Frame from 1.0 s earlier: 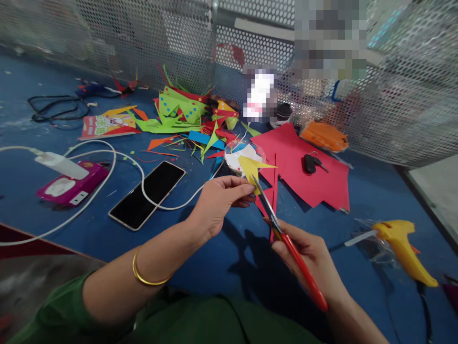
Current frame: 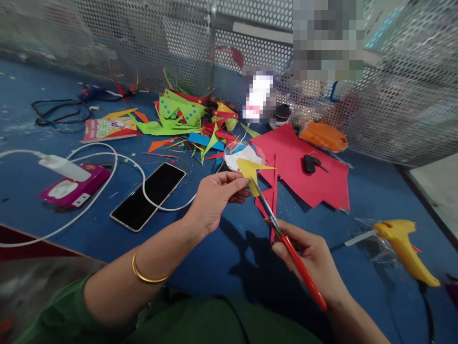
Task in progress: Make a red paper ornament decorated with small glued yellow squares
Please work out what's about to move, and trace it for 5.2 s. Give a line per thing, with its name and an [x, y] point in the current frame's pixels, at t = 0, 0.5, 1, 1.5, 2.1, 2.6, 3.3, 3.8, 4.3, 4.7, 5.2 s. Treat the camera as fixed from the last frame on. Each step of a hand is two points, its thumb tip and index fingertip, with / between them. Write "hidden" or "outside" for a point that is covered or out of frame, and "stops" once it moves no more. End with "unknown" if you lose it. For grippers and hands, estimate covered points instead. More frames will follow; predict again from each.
yellow paper strip: [253, 185] [256, 189] [256, 190] [255, 190] [255, 192] [256, 195] [257, 194] [256, 195] [257, 197] stops
pointed yellow paper scrap: [252, 167] [255, 170] [256, 172] [256, 171] [256, 174] [258, 177] [259, 177] [258, 177] [260, 180] [263, 183] [263, 183]
right hand: [267, 243]/[261, 226] [268, 247]/[260, 228] [269, 245]/[259, 231] [269, 246]/[259, 232] [269, 250]/[261, 232] [269, 247]/[259, 234] [266, 245]/[263, 242] [267, 248]/[262, 235] [266, 253]/[262, 234] [269, 249]/[263, 240] [266, 246]/[263, 245]

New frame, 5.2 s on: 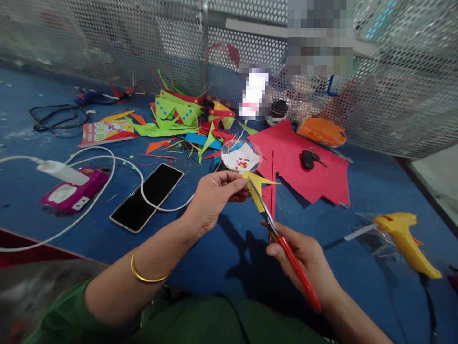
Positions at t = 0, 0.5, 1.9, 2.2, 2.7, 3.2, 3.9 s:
red-handled scissors: [278, 236] [277, 236] [279, 235] [296, 222] [284, 222] [278, 225] [272, 228]
yellow paper strip: [255, 198] [254, 197] [257, 201] [262, 212] [263, 220] [225, 205] [235, 192]
pointed yellow paper scrap: [259, 181] [258, 181] [252, 195] stops
left hand: [251, 180]/[247, 182] [246, 174]/[246, 181] [251, 181]/[249, 185] [258, 192]/[255, 196] [278, 208]/[272, 215] [243, 188]/[245, 190] [241, 195]/[245, 199]
right hand: [264, 244]/[262, 242] [263, 243]/[265, 245] [265, 243]/[262, 238] [274, 230]/[276, 212] [262, 231]/[264, 215] [265, 234]/[267, 209] [262, 238]/[262, 215]

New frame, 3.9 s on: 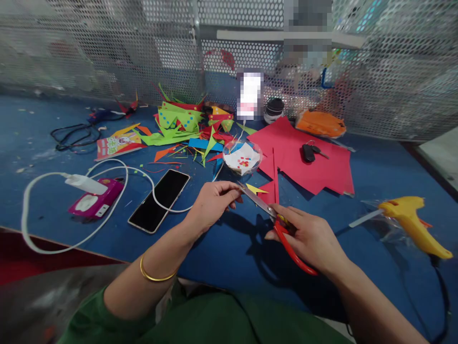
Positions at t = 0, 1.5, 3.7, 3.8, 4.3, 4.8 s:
red-handled scissors: [277, 220] [291, 213] [320, 205] [317, 206] [300, 190] [289, 193]
yellow paper strip: [238, 189] [277, 224] [223, 171] [223, 186] [237, 167] [237, 179]
pointed yellow paper scrap: [255, 189] [252, 192] [183, 153] stops
clear plastic dish with white paper and colored bits: [242, 157] [242, 157] [244, 185] [245, 201] [250, 206] [250, 206]
left hand: [244, 191]/[248, 194] [251, 194]/[252, 185] [224, 181]/[228, 182] [225, 194]/[230, 192] [236, 165]/[240, 175] [242, 177]/[242, 182]
right hand: [267, 229]/[267, 209] [272, 227]/[274, 207] [311, 200]/[295, 193] [302, 204]/[292, 193] [284, 191]/[287, 184] [268, 203]/[276, 181]

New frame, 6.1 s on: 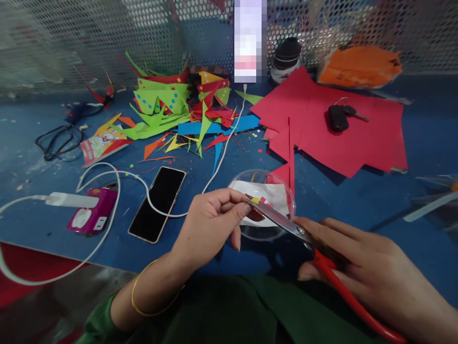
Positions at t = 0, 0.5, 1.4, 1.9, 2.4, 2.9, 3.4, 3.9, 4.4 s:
red-handled scissors: [316, 249] [317, 250] [319, 250] [324, 239] [316, 245] [315, 247] [315, 248] [318, 247] [315, 257]
yellow paper strip: [254, 201] [256, 200] [248, 194] [243, 191] [249, 197] [251, 199] [251, 199] [253, 198] [249, 205]
left hand: [250, 203]/[255, 209] [251, 202]/[255, 212] [251, 202]/[255, 211] [242, 193]/[242, 193] [247, 199]/[245, 203] [249, 202]/[246, 205] [248, 201]/[245, 205] [247, 202]/[251, 210] [246, 207]/[249, 216]
right hand: [299, 268]/[288, 222] [299, 268]/[287, 222] [305, 269]/[286, 225] [302, 277]/[297, 212] [296, 280]/[291, 219] [312, 254]/[288, 221] [314, 259]/[292, 223] [312, 267]/[292, 223] [296, 284]/[288, 232]

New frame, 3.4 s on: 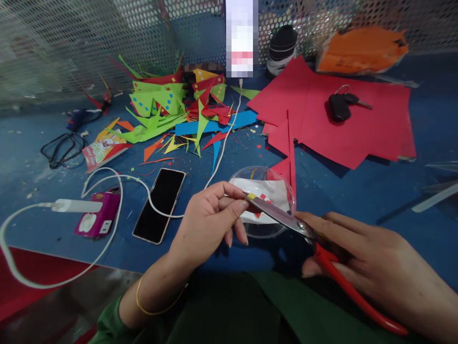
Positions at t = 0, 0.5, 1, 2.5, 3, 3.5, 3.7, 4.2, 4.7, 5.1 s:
red-handled scissors: [318, 244] [320, 243] [317, 253] [316, 260] [317, 260] [341, 246] [330, 249] [320, 257] stops
yellow paper strip: [250, 197] [252, 196] [248, 203] [250, 207] [251, 206] [238, 204] [238, 201] [248, 207] [251, 209] [251, 209]
left hand: [247, 199]/[244, 204] [246, 200]/[250, 208] [245, 206]/[249, 214] [248, 210]/[250, 220] [249, 210]/[249, 222] [237, 203]/[241, 210] [239, 202]/[241, 204] [245, 210]/[242, 213] [248, 211]/[244, 216] [249, 209]/[246, 217]
right hand: [316, 256]/[294, 219] [314, 264]/[293, 219] [298, 281]/[290, 228] [305, 274]/[287, 235] [309, 273]/[287, 234] [320, 274]/[304, 224] [316, 298]/[300, 224] [319, 300]/[299, 232] [328, 264]/[297, 233] [323, 262]/[293, 234]

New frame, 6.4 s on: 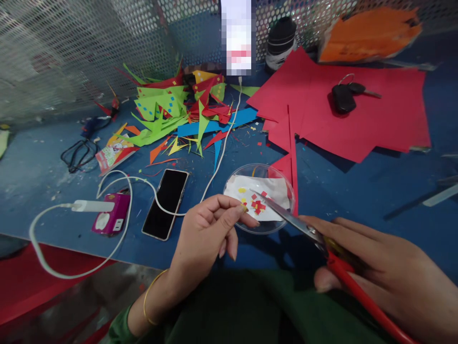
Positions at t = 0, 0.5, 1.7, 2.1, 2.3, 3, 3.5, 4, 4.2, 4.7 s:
yellow paper strip: [243, 205] [241, 202] [250, 204] stops
left hand: [243, 203]/[242, 215] [239, 200]/[239, 195] [246, 203]/[250, 202] [247, 204]/[251, 202] [246, 204]/[251, 203] [248, 206]/[251, 213] [247, 206]/[252, 214] [248, 205]/[250, 216] stops
right hand: [317, 264]/[297, 226] [309, 289]/[297, 227] [310, 283]/[297, 229] [320, 264]/[297, 229] [322, 258]/[295, 229] [318, 269]/[292, 229] [305, 292]/[291, 231] [314, 262]/[289, 229] [319, 259]/[289, 230] [321, 260]/[292, 232]

